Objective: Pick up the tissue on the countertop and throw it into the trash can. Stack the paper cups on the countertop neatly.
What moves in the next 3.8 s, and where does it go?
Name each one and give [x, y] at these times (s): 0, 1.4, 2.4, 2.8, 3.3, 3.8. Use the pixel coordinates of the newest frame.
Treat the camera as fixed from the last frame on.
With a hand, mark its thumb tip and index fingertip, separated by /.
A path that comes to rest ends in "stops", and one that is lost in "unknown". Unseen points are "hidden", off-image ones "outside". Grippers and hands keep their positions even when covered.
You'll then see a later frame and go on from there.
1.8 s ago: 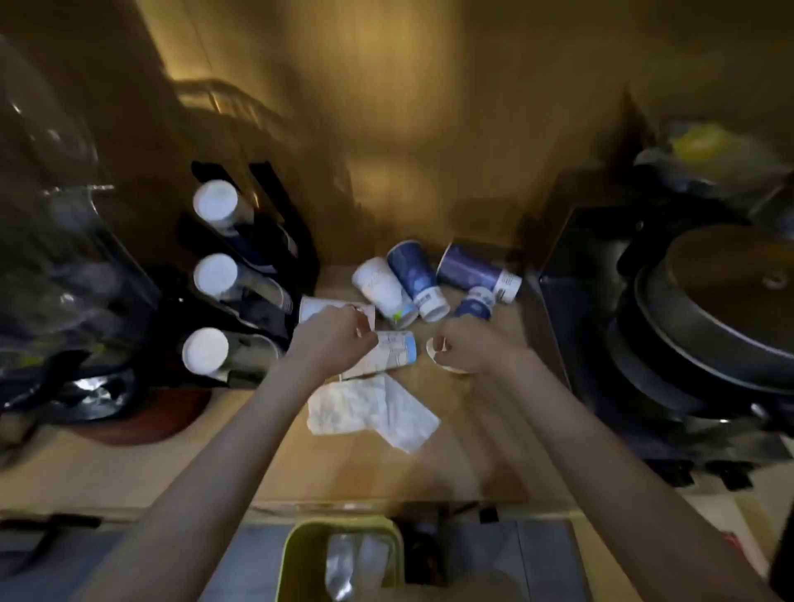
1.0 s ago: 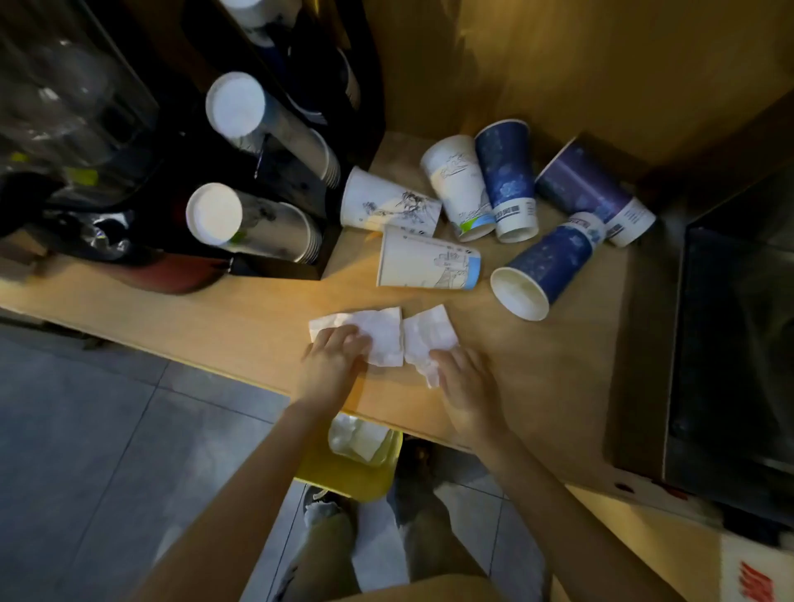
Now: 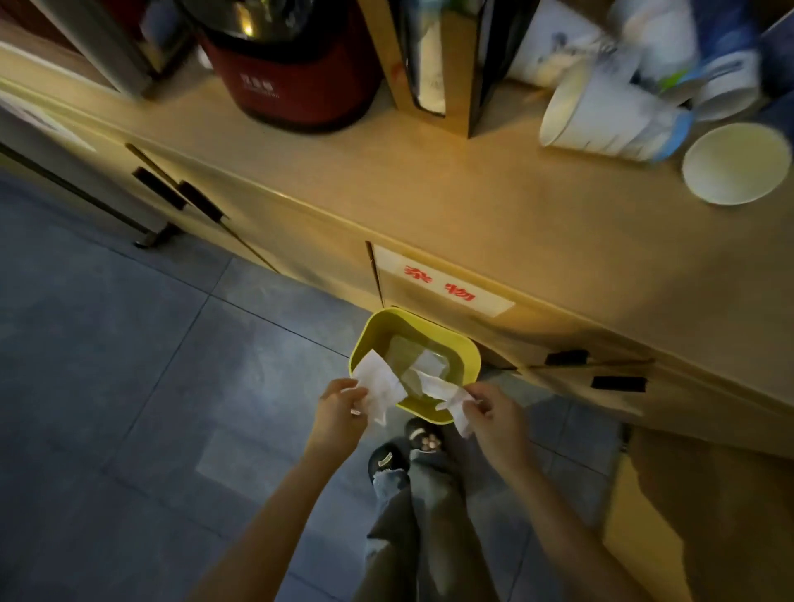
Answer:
white tissue: [377, 384] [403, 348] [511, 296] hidden hidden hidden
white tissue: [449, 397] [415, 357] [547, 310] hidden hidden hidden
white paper cup with black drawing: [568, 50] [568, 50] [568, 50] [568, 50] [553, 44] [577, 13]
left hand: [363, 413]/[361, 390] [400, 342]/[398, 356] [688, 42]/outside [589, 131]/[621, 22] [577, 125]/[601, 57] [574, 151]/[586, 70]
right hand: [467, 404]/[460, 394] [421, 344]/[415, 349] outside [687, 71]/[708, 20] [567, 37]/outside [575, 23]/outside

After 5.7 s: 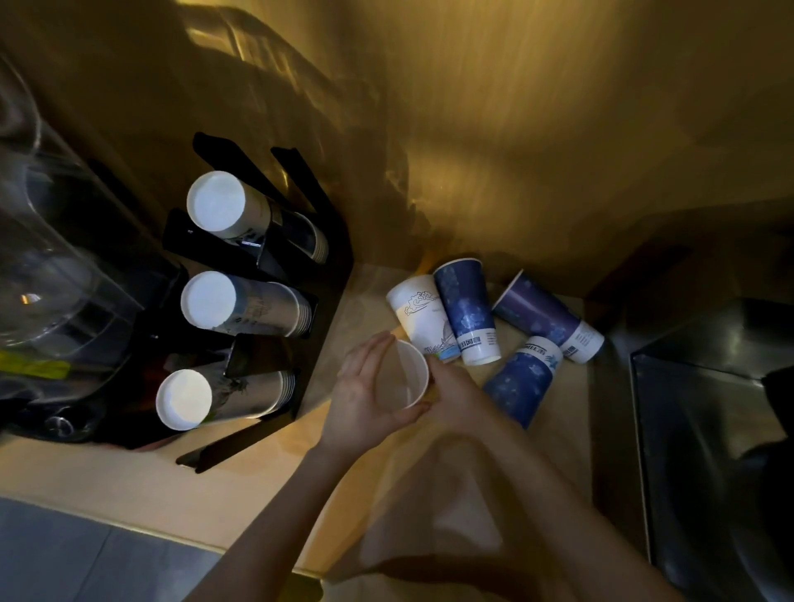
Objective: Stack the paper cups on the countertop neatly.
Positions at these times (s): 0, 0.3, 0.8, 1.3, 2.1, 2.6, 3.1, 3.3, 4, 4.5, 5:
white paper cup with light blue base: [404, 385] [399, 383] [395, 383] [393, 393] [388, 392] [397, 375] [384, 369] stops
white paper cup with green and blue print: [423, 317] [417, 311] [406, 301] [396, 313] [387, 374] [397, 364] [384, 366] stops
dark blue paper cup: [468, 310] [468, 310] [468, 310] [468, 310] [468, 310] [468, 310] [472, 304] [468, 303] [462, 298] [447, 233] [480, 295]
purple-blue paper cup: [547, 317] [547, 317] [547, 317] [547, 317] [547, 317] [547, 317] [540, 309] [530, 308] [528, 300] [503, 288] [480, 352]
left hand: [428, 406]/[391, 334] [426, 403]/[378, 333] [427, 398]/[371, 336] [427, 399]/[362, 345] [420, 408]/[361, 356] [424, 379]/[376, 328] [500, 313]/[491, 278] [498, 312]/[455, 268] [491, 305]/[456, 287] [486, 285]/[435, 218] [509, 350]/[461, 268]
right hand: [406, 390]/[404, 365] [420, 317]/[440, 301] [396, 319]/[431, 290] [392, 354]/[436, 253] [401, 407]/[413, 351] [454, 368]/[454, 348] [563, 321]/[581, 289] [544, 319]/[580, 278] [531, 316]/[565, 278] [489, 316]/[536, 268] [462, 374]/[500, 319]

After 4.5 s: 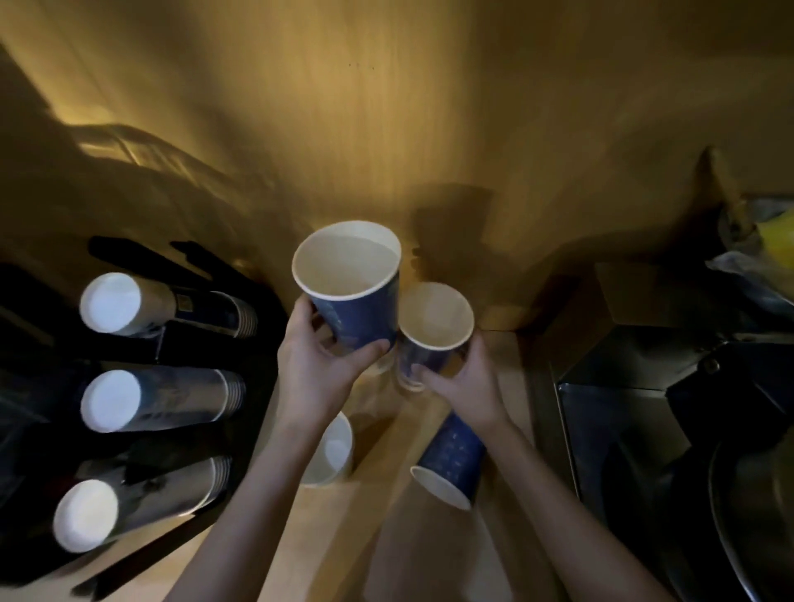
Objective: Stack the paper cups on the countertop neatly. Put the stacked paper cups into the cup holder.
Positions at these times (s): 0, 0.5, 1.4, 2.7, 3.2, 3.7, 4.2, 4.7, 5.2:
dark blue paper cup: [355, 298] [396, 354] [416, 388] [417, 389] hidden hidden hidden hidden hidden
purple-blue paper cup: [431, 336] [420, 403] [415, 408] [415, 411] [413, 421] [413, 411] [413, 413] [410, 390] [228, 312]
dark blue paper cup: [454, 452] [454, 452] [452, 451] [510, 376] [429, 363] [418, 383] [417, 390] [405, 393] [174, 496]
left hand: [387, 347]/[332, 289] [422, 406]/[367, 332] [437, 427]/[397, 350] [434, 431]/[399, 350] [436, 435]/[406, 355] [429, 433]/[400, 354] [427, 429]/[396, 354] [408, 444]/[388, 338] [180, 531]/[170, 439]
right hand: [410, 370]/[450, 316] [395, 432]/[427, 369] [452, 434]/[440, 404] [503, 429]/[544, 343] [418, 397]/[456, 326] [411, 424]/[441, 343] [409, 424]/[438, 361] [449, 347]/[420, 403] [177, 436]/[228, 358]

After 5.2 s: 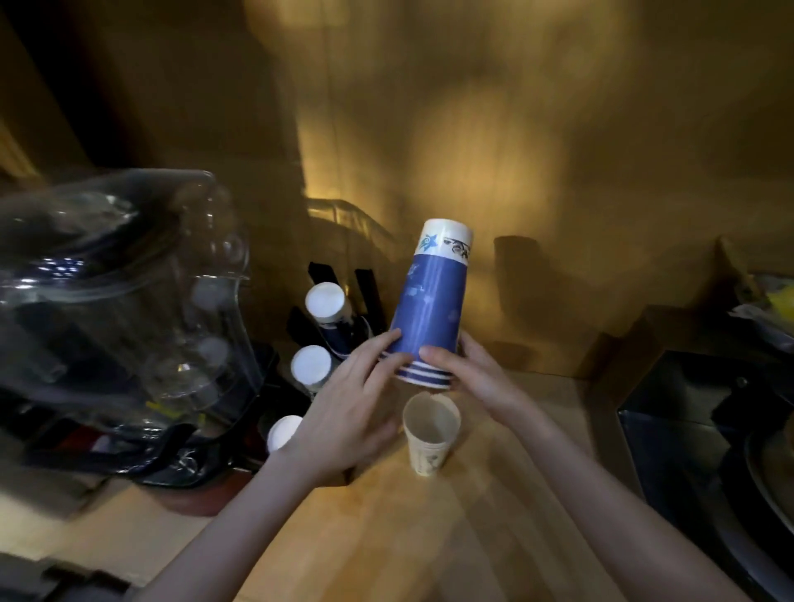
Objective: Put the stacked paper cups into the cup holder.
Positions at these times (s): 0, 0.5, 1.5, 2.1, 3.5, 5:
white paper cup with light blue base: [429, 439] [429, 439] [429, 439] [429, 439] [429, 412] [255, 408]
white paper cup with green and blue print: [431, 421] [431, 421] [431, 421] [431, 421] [432, 398] hidden
purple-blue paper cup: [432, 298] [321, 274] [329, 294] [332, 302] [333, 310] [333, 310]
left hand: [403, 416]/[411, 355] [329, 287]/[291, 215] [336, 295]/[312, 260] [340, 300]/[313, 270] [381, 415]/[401, 439] [241, 435]/[202, 339]
right hand: [419, 352]/[421, 328] [312, 338]/[346, 265] [327, 306]/[341, 272] [343, 310]/[348, 294] [460, 410]/[458, 397] [240, 462]/[291, 387]

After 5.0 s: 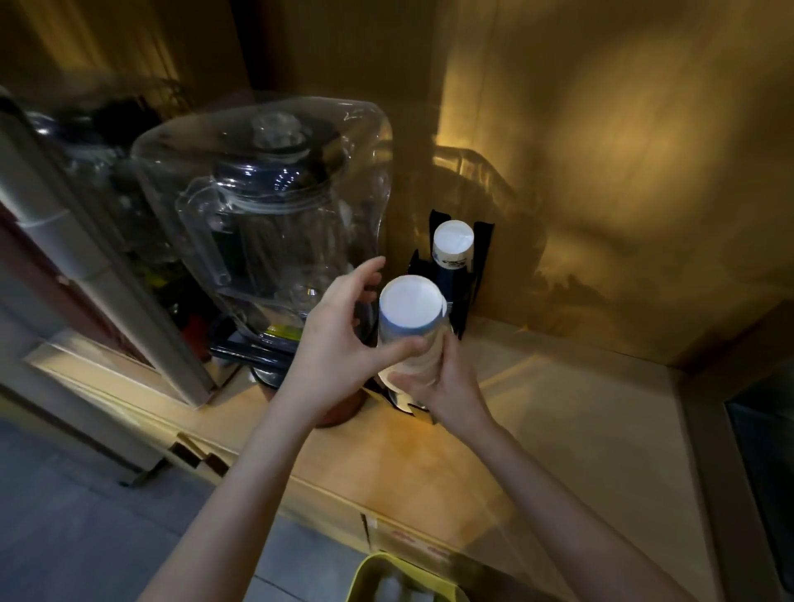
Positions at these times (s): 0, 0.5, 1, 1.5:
white paper cup with light blue base: [412, 329] [398, 358] [409, 369] [411, 368]
left hand: [429, 343]/[390, 257] [402, 372]/[387, 314] [413, 382]/[401, 336] [417, 379]/[400, 334]
right hand: [387, 376]/[425, 320] [390, 389]/[420, 335] [410, 379]/[419, 339] [416, 371]/[418, 345]

